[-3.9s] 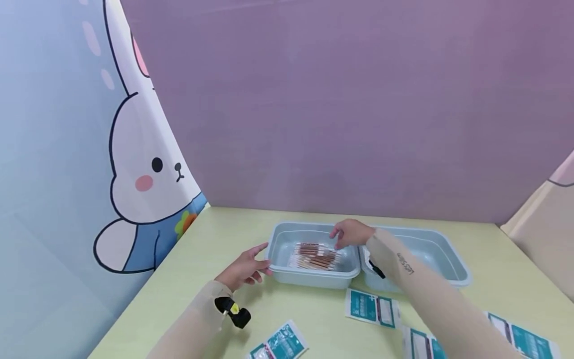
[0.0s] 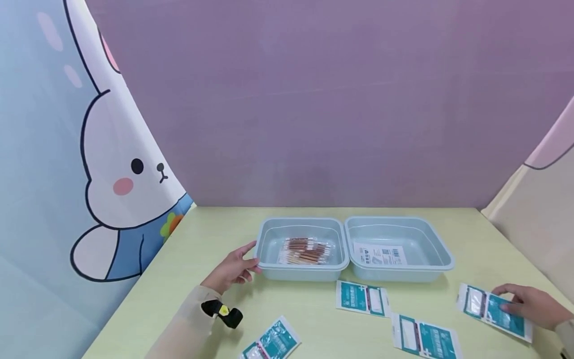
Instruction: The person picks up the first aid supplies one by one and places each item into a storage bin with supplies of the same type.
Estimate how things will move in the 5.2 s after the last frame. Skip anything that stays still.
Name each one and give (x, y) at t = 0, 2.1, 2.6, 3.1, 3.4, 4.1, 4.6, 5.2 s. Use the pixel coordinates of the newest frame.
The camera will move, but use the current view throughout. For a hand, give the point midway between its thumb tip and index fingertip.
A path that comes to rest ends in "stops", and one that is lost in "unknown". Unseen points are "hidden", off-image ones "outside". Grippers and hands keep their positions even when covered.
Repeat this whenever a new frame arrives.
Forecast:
teal and white bandage packet: hidden (453, 253) (442, 244) (424, 234) (399, 224) (383, 230) (378, 238) (379, 241)

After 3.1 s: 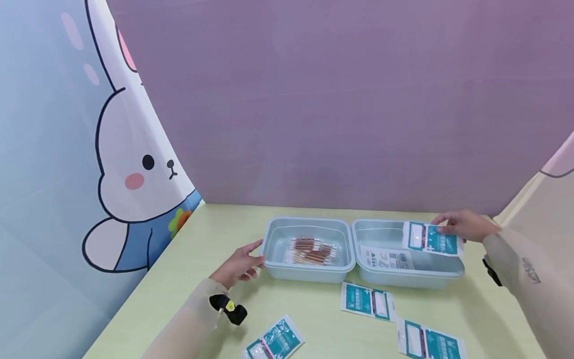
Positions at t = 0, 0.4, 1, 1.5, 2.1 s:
teal and white bandage packet: (432, 239) (407, 228) (390, 234) (385, 241) (385, 244)
right hand: (434, 230) (409, 220) (389, 225) (385, 233) (386, 236)

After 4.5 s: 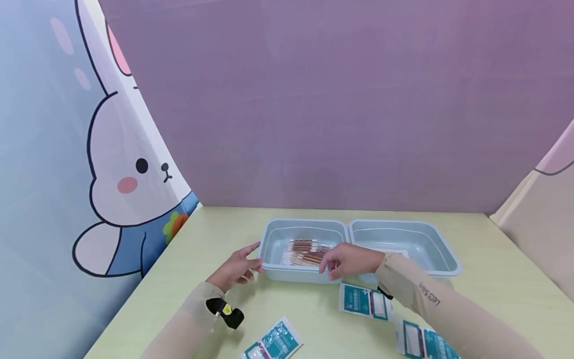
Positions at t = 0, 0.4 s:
right hand: (322, 279) (314, 292)

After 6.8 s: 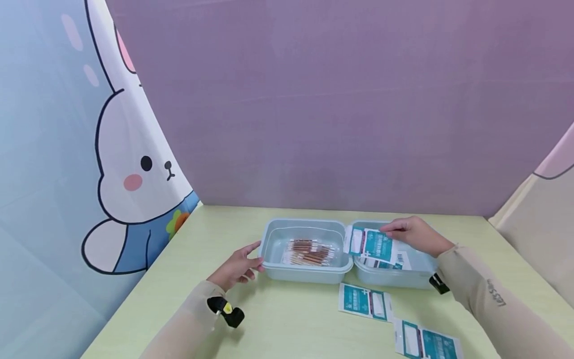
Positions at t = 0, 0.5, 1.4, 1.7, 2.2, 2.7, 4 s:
teal and white bandage packet: (370, 243) (390, 243) (390, 256) (384, 262) stops
right hand: (381, 234) (397, 231) (396, 242) (396, 240) (390, 253) (418, 294) (441, 343)

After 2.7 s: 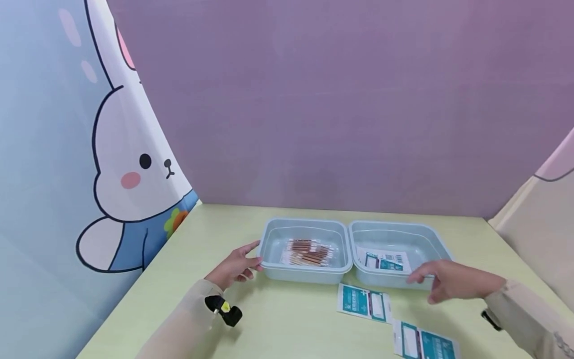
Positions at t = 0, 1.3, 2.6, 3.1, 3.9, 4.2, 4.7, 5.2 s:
teal and white bandage packet: (425, 343) (425, 343) (427, 343) (425, 338) (422, 302) (418, 275) (411, 242) (394, 234)
right hand: (417, 295) (440, 345) (439, 341) (440, 330) (438, 296) (434, 271) (426, 239) (407, 228)

